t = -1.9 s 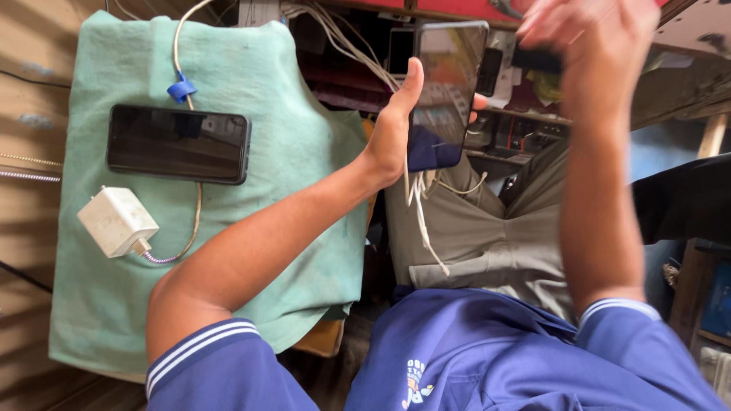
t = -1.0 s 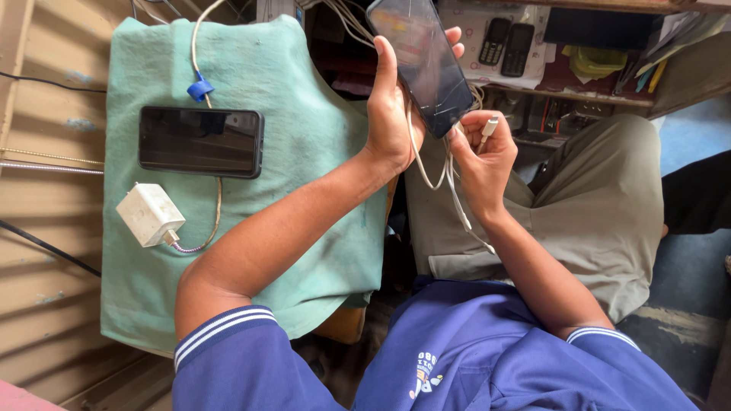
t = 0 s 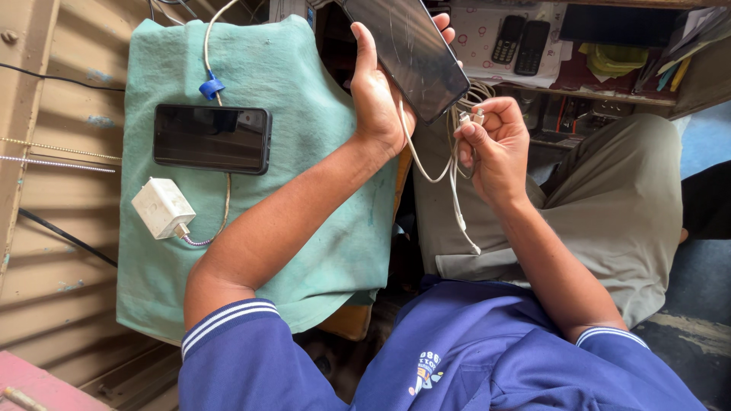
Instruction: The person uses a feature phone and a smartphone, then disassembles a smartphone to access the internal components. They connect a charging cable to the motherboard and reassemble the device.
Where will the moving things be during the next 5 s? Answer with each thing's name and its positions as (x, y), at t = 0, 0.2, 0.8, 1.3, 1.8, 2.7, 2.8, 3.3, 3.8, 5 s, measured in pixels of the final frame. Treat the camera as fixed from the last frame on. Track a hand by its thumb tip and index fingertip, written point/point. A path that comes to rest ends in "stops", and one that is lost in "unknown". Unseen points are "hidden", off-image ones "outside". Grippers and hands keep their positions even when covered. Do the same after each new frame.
smartphone with cracked screen and exposed battery: (411, 51) (422, 59) (422, 60) (423, 59) (424, 58) (468, 64) (472, 68) (480, 66) (465, 75) (473, 82)
white multi-head charging cable: (455, 162) (454, 165) (453, 166) (452, 168) (451, 167) (450, 174) (453, 172) (449, 177) (449, 178) (455, 175)
left hand: (351, 26)/(423, 9) (359, 30)/(435, 18) (367, 32)/(446, 32) (373, 39)/(453, 44) (374, 33)/(449, 34) (463, 90)/(424, 30) (466, 99)/(430, 34) (471, 117)/(447, 35) (476, 119)/(440, 41) (453, 83)/(444, 47)
right hand: (469, 122)/(480, 111) (466, 125)/(482, 114) (461, 126)/(480, 114) (459, 126)/(480, 116) (473, 117)/(484, 109) (501, 107)/(487, 94) (512, 102)/(491, 91) (512, 104)/(494, 83) (487, 119)/(477, 97) (506, 101)/(508, 82)

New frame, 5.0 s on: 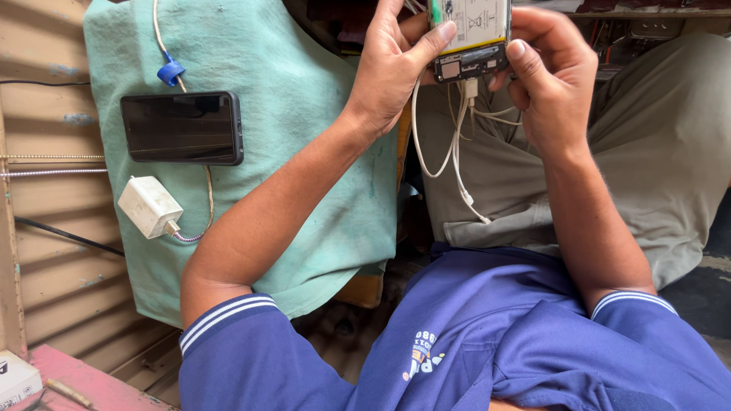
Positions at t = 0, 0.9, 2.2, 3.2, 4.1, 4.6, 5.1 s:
smartphone with cracked screen and exposed battery: (472, 23) (472, 38) (471, 43) (472, 41) outside outside (480, 5)
small black phone speaker cover: (472, 64) (475, 63) (468, 73) hidden (617, 14) hidden hidden
left hand: (447, 28)/outside (459, 45)/outside (457, 41)/(441, 13) (453, 37)/(438, 9) (456, 37)/(444, 12) (467, 36)/(454, 10) (472, 37)/(458, 14)
right hand: (512, 43)/(515, 18) (492, 57)/(506, 48) (498, 58)/(498, 56) (576, 13)/(590, 18) (615, 18)/(637, 17) outside outside

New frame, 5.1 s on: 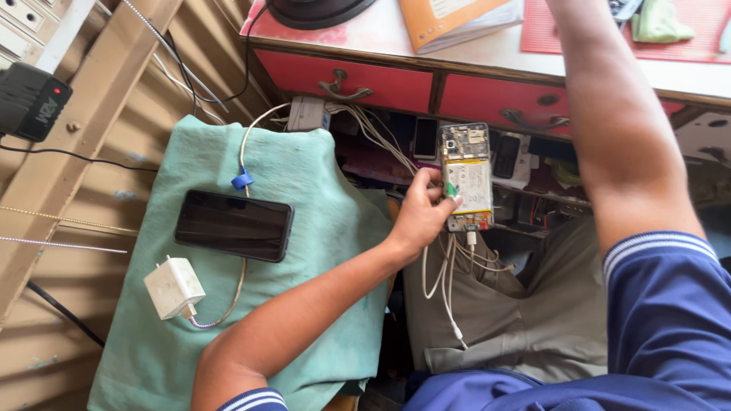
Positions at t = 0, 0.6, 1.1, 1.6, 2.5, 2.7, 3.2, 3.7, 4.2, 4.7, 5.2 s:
smartphone with cracked screen and exposed battery: (466, 177) (479, 178) (506, 152) (504, 167) (482, 160) (477, 154) (468, 172) (477, 182) (467, 188) (470, 195) (468, 197)
white multi-head charging cable: (450, 265) (453, 267) (468, 255) (467, 261) (457, 256) (454, 256) (456, 266) (455, 264) (456, 269) (456, 285) (456, 285)
dark phone back cover with metal shield: hidden hidden hidden (315, 132) (239, 218) stops
left hand: (460, 196)/(449, 179) (470, 200)/(458, 180) (499, 176)/(483, 153) (497, 190)/(480, 168) (473, 183)/(457, 162) (467, 181)/(452, 158) (456, 194)/(448, 158) (463, 220)/(447, 148) (462, 223)/(448, 172) (467, 232)/(454, 191) (464, 232)/(451, 191)

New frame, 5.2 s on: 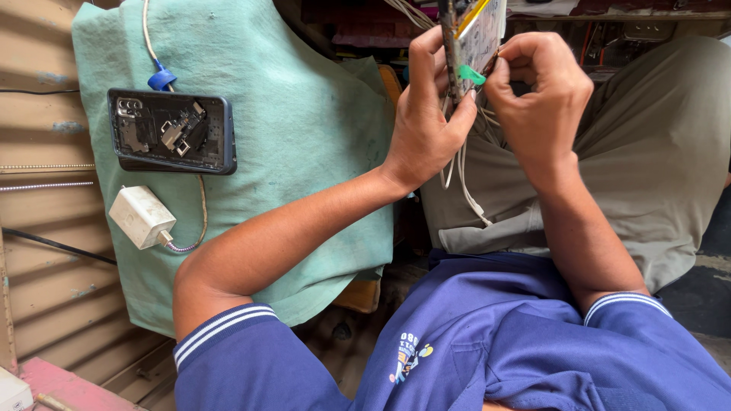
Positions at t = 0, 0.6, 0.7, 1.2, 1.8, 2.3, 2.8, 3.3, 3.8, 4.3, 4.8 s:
smartphone with cracked screen and exposed battery: (474, 40) (474, 47) (478, 54) (485, 68) (477, 71) (476, 67) (468, 38) (466, 37) (466, 36) (451, 51) (454, 50)
white multi-head charging cable: (461, 162) (463, 147) (463, 146) (462, 151) (462, 149) (461, 147) (464, 145) (463, 148) (457, 152) (451, 161) (452, 160)
left hand: (471, 92)/(445, 35) (469, 93)/outside (470, 98)/outside (477, 102)/(448, 11) (468, 105)/(445, 26) (469, 104)/(437, 19) (465, 102)/(430, 13) (465, 99)/(440, 7) (463, 97)/(444, 14) (452, 100)/(437, 34) (455, 100)/(441, 35)
right hand: (504, 62)/(510, 56) (535, 73)/(542, 60) (539, 78)/(544, 68) (549, 81)/(554, 80) (540, 88)/(542, 86) (531, 88)/(539, 74) (517, 77)/(528, 38) (502, 72)/(509, 65) (495, 87)/(493, 75) (479, 98)/(480, 90) (481, 101)/(481, 90)

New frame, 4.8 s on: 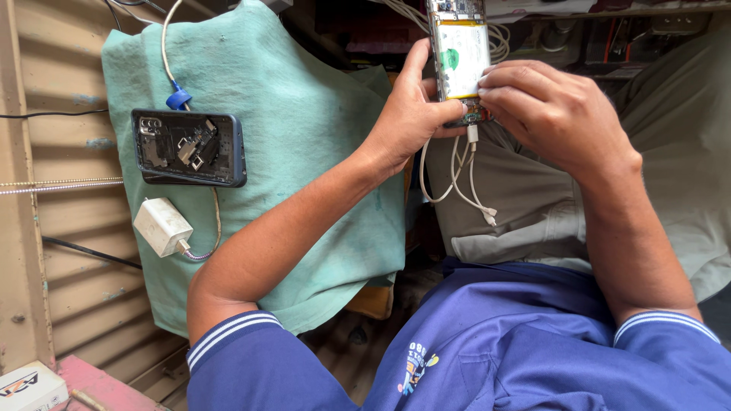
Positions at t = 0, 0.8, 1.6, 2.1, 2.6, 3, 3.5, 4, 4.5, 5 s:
smartphone with cracked screen and exposed battery: (461, 57) (463, 56) (471, 61) (469, 77) (467, 94) (469, 99) (469, 93) (469, 91) (463, 81) (459, 75)
white multi-head charging cable: (463, 167) (464, 165) (463, 171) (464, 179) (460, 182) (459, 181) (458, 179) (456, 178) (455, 177) (457, 171)
left hand: (464, 107)/(449, 42) (465, 105)/(448, 38) (469, 104)/(454, 41) (478, 104)/(461, 52) (472, 103)/(460, 67) (473, 102)/(459, 74) (470, 102)/(462, 71) (471, 100)/(466, 71) (473, 89)/(466, 70) (474, 90)/(446, 53)
right hand: (490, 108)/(489, 97) (487, 105)/(491, 95) (498, 102)/(501, 94) (503, 98)/(509, 90) (516, 103)/(517, 92) (525, 106)/(515, 94) (512, 139)/(504, 104) (517, 128)/(504, 111) (506, 117)/(490, 100) (513, 89)/(503, 62)

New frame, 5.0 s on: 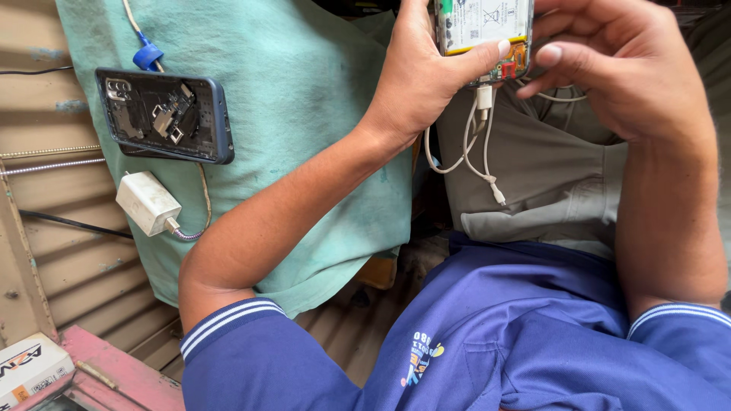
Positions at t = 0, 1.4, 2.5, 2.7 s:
smartphone with cracked screen and exposed battery: (484, 25) (498, 5) (531, 30) (543, 25)
white multi-head charging cable: (473, 143) (489, 138) (486, 151) (482, 150)
left hand: (501, 45)/outside (505, 53)/outside (508, 89)/outside (512, 87)/outside
right hand: (549, 45)/(540, 9) (543, 53)/(550, 13) (597, 9)/outside (601, 2)/outside

